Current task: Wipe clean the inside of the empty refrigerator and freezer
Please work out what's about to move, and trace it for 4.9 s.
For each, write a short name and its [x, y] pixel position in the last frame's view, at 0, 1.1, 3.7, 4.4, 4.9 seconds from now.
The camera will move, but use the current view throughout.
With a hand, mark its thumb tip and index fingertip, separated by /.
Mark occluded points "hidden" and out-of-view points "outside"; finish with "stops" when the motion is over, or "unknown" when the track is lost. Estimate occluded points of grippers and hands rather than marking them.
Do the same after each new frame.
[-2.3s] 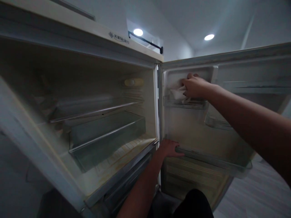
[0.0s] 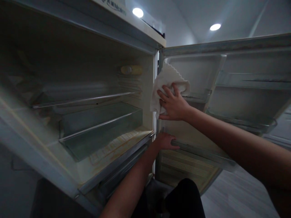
white cleaning cloth: [167, 85] [162, 93] hidden hidden [239, 71]
upper refrigerator door with clear shelves: [211, 104] [209, 103] [203, 102] stops
right hand: [160, 117]/[157, 102] [163, 94]/[163, 89] unknown

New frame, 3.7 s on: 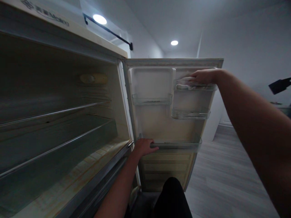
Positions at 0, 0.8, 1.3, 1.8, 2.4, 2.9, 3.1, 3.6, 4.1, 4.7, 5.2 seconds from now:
white cleaning cloth: hidden hidden [186, 80] [193, 83] [180, 85] [173, 87] [175, 87] [201, 91] [189, 86] [180, 99] [188, 104]

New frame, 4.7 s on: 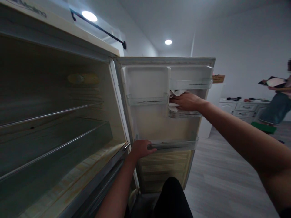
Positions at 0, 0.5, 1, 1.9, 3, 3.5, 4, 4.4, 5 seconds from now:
white cleaning cloth: [176, 99] [184, 103] [175, 105] [166, 116] [183, 107] [175, 116] [168, 119] [169, 117] [169, 112]
right hand: [176, 107]/[168, 102] [187, 101]/[188, 100] [172, 108]/[171, 108] [166, 119]/[168, 114] [185, 112]/[193, 119] [180, 122]/[175, 111] [165, 120]/[170, 112] [173, 121]/[172, 113] [174, 114]/[174, 112]

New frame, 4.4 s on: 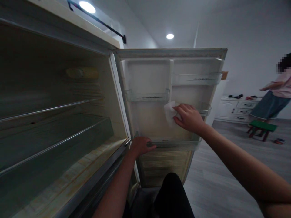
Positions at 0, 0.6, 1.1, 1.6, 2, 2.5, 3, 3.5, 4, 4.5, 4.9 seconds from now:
white cleaning cloth: [170, 113] [170, 108] [171, 105] [170, 105] [170, 105] [174, 106] [187, 111] [181, 107] [173, 105] [187, 106] [200, 96]
left hand: [156, 146]/[150, 143] [157, 146]/[151, 144] [159, 142]/[152, 142] [159, 142]/[152, 142] [159, 142]/[152, 142] [159, 142]/[152, 143] [159, 142]/[152, 143] [159, 142]/[152, 143] [159, 142]/[152, 142] [160, 140]/[153, 141] [157, 145]/[150, 143]
right hand: [174, 117]/[174, 109] [176, 110]/[175, 108] [175, 109]/[174, 106] [176, 109]/[174, 106] [176, 109]/[174, 106] [181, 108]/[178, 106] [186, 119]/[191, 102] [184, 109]/[184, 106] [176, 108]/[175, 106] [192, 107]/[191, 103] [195, 105]/[196, 95]

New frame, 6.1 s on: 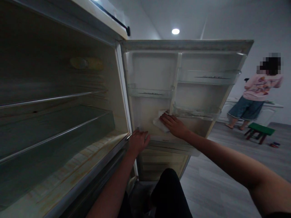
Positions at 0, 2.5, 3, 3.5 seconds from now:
white cleaning cloth: [160, 121] hidden [163, 136] [184, 143]
left hand: [149, 136]/[149, 133] [151, 135]/[148, 138] [144, 138]/[144, 132] [147, 143]/[146, 136]
right hand: [169, 125]/[161, 119] [148, 138]/[144, 137] [160, 141]/[160, 143] [185, 143]/[185, 145]

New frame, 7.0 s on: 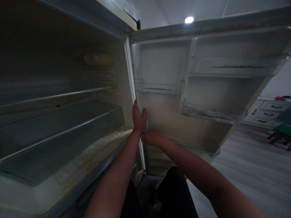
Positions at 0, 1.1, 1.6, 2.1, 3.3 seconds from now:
white cleaning cloth: hidden [148, 139] [154, 141] [160, 142] [226, 148]

